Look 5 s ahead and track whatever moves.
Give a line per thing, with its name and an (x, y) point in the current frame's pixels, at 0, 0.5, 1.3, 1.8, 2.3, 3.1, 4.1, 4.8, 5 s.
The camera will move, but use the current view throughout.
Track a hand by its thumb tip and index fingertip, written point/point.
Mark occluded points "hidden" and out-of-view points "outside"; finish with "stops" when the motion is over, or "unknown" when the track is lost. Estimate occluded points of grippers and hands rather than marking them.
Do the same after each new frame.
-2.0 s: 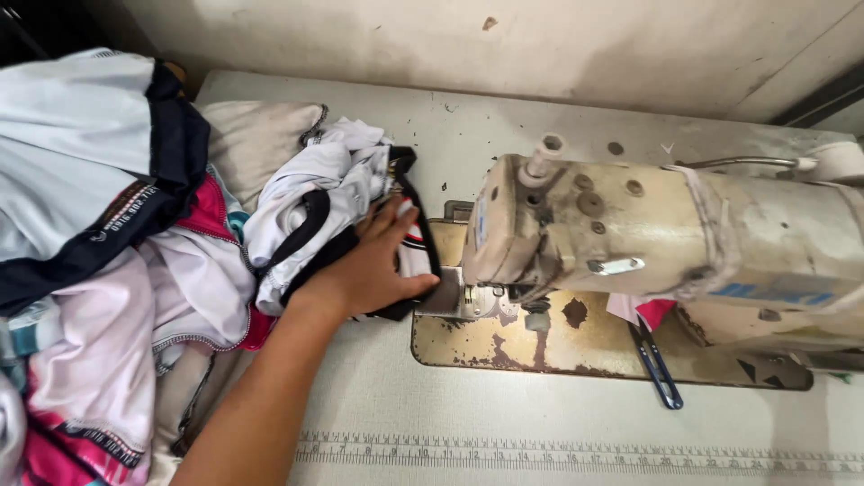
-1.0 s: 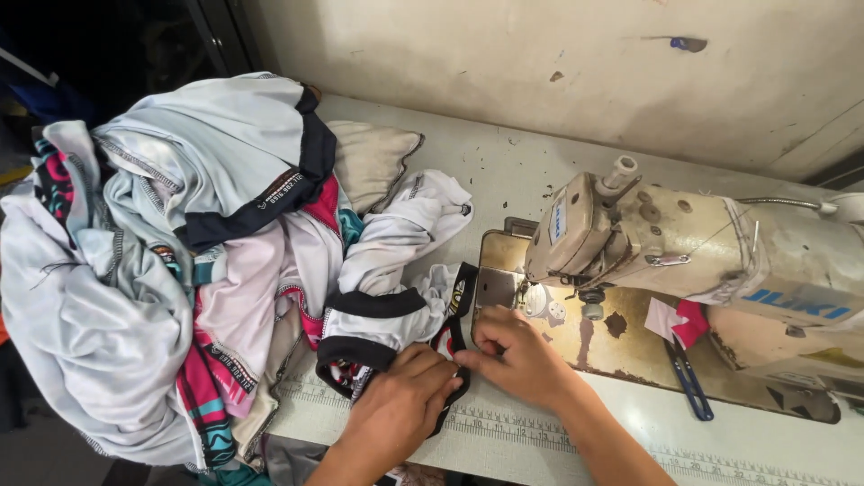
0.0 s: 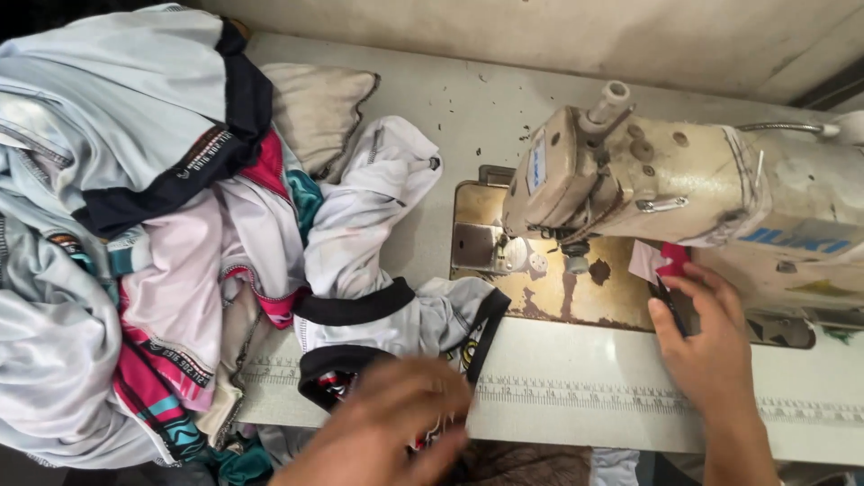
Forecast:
white jersey with black trim and cartoon print: (378, 304) (385, 292) (387, 304) (387, 303) (381, 312) (221, 426) outside outside outside
blue-handled thread snips: (671, 308) (695, 318) (522, 381) (516, 376) (614, 348) hidden outside (607, 401) (590, 369)
left hand: (467, 434)/(471, 396) (463, 346)/(466, 318) (483, 374)/(481, 361) (480, 371)/(482, 358) (422, 381)/(414, 357) outside outside outside outside
right hand: (656, 303)/(661, 282) (678, 315)/(675, 300) (507, 391)/(508, 370) (500, 385)/(502, 368) (594, 349)/(607, 324) (607, 391)/(579, 350) unknown

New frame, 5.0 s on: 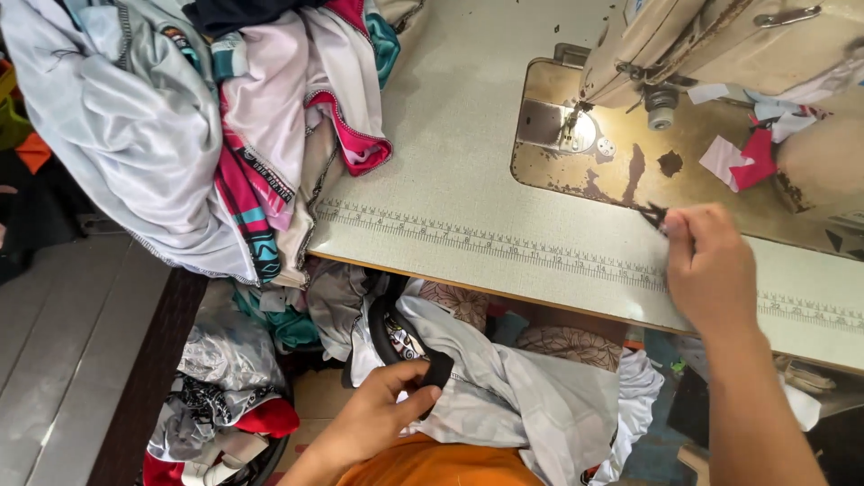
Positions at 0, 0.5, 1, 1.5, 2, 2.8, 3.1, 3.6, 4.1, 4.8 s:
white jersey with black trim and cartoon print: (479, 385) (456, 232) (443, 231) (439, 319) stops
blue-handled thread snips: (659, 219) (488, 374) (500, 373) (687, 296) (777, 218) stops
white jersey with black trim and red lettering: hidden hidden hidden hidden hidden (197, 90) outside (341, 126) (334, 118) (369, 115)
left hand: (439, 389)/(440, 394) (458, 382)/(466, 384) (452, 383)/(466, 377) (401, 345)/(407, 325) (359, 331)/(358, 313) outside outside (412, 87)/(408, 70) outside (243, 69)/outside
right hand: (671, 222)/(661, 229) (477, 391)/(483, 375) (488, 381)/(490, 372) (658, 290)/(664, 270) (722, 242)/(739, 212) (497, 186)/(474, 186) outside (481, 42)/(485, 27) (538, 78)/(540, 61) (472, 166)/(453, 163)

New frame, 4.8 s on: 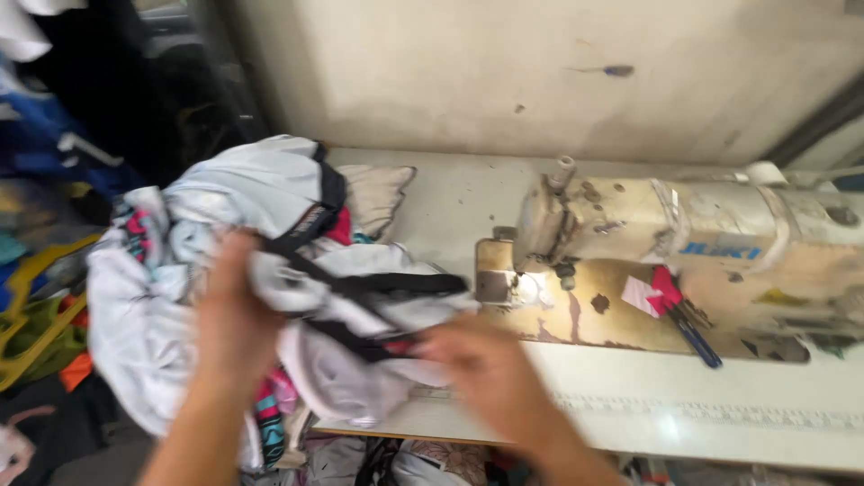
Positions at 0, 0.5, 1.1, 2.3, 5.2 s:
white jersey with black trim and red lettering: (358, 324) (398, 343) (406, 312) (413, 302) (416, 290)
left hand: (268, 301)/(248, 237) (489, 271)/(487, 272) (494, 289)/(506, 268) (502, 287)/(505, 275) (512, 303)/(500, 266)
right hand: (429, 354)/(416, 355) (504, 388)/(503, 361) (518, 360)/(508, 326) (527, 365)/(518, 332) (535, 278)/(522, 279)

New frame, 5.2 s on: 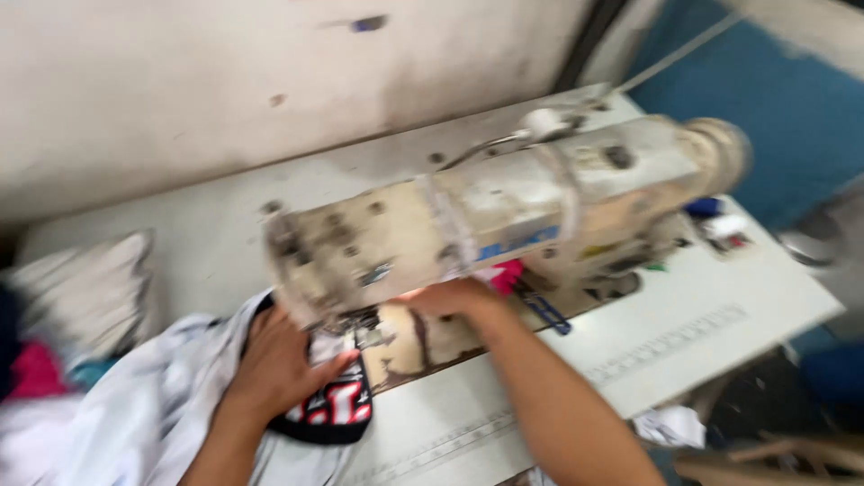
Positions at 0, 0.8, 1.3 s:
white jersey with black trim and red lettering: (216, 398) (216, 435) (211, 434)
right hand: (373, 309)/(368, 305) (394, 289)/(392, 275) (455, 282)/(449, 308)

